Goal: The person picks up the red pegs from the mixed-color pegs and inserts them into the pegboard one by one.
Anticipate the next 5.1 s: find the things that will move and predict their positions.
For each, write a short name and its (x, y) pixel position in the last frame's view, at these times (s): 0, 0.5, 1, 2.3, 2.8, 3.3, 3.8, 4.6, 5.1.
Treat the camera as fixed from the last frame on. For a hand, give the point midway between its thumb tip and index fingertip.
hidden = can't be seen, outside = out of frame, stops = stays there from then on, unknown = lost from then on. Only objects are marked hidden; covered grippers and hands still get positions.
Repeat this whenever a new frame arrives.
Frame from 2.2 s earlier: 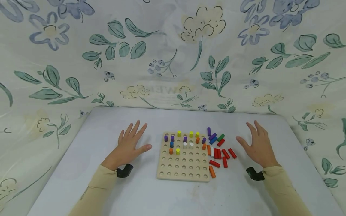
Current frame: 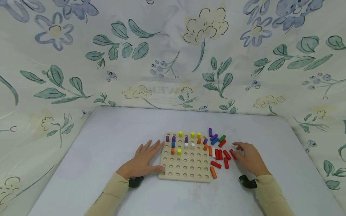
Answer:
red wooden peg: (233, 154) (233, 153) (232, 152) (234, 146) (228, 146) (221, 147) (215, 147) (204, 149) (197, 150)
right hand: (222, 148) (221, 151) (221, 152) (223, 146) (218, 146) (211, 147) (205, 147) (194, 149) (187, 151)

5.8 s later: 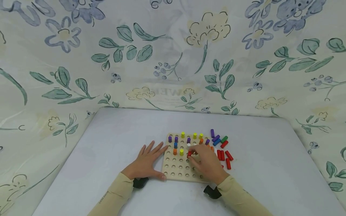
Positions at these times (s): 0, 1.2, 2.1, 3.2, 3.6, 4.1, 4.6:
red wooden peg: (190, 154) (175, 157) (170, 159) (168, 157) stops
right hand: (179, 154) (166, 157) (160, 158) (159, 156) (160, 156) (161, 155) (169, 154)

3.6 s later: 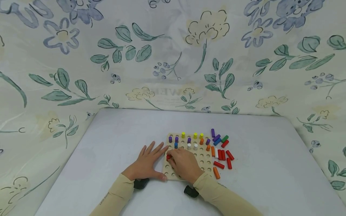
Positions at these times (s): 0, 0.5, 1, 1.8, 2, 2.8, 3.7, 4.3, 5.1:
right hand: (160, 156) (161, 155) (169, 154) (187, 140) (191, 138) (204, 134) (214, 136) (216, 141) (216, 144)

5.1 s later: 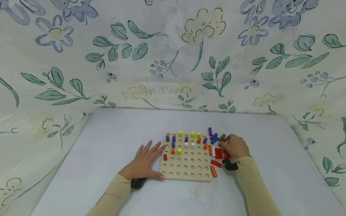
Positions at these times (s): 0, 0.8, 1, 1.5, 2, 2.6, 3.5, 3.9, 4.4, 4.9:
red wooden peg: (223, 141) (223, 142) (223, 142) (221, 142) (217, 139) (210, 138) (201, 141) (196, 145) (190, 146) (186, 148)
right hand: (213, 143) (214, 143) (214, 142) (213, 139) (210, 136) (202, 136) (191, 141) (185, 145) (180, 147) (176, 148)

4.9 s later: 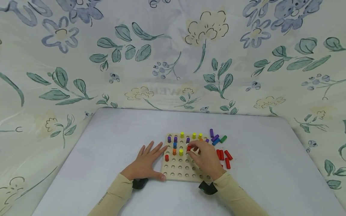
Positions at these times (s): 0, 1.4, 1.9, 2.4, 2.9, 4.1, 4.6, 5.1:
red wooden peg: (189, 149) (175, 157) stops
right hand: (178, 149) (165, 156) (165, 156) (164, 156) (164, 157) (173, 149) (182, 146) (196, 145)

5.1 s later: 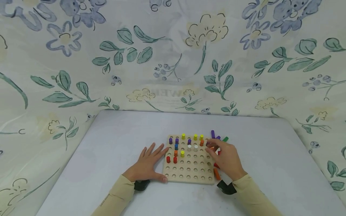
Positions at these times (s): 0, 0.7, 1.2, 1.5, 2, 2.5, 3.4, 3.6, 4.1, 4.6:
red wooden peg: (229, 156) (229, 156) (229, 156) (229, 156) (229, 156) (228, 154) (229, 152) (229, 151) stops
right hand: (197, 146) (212, 148) (219, 148) (219, 149) (219, 151) (219, 153) (218, 153) (218, 152) stops

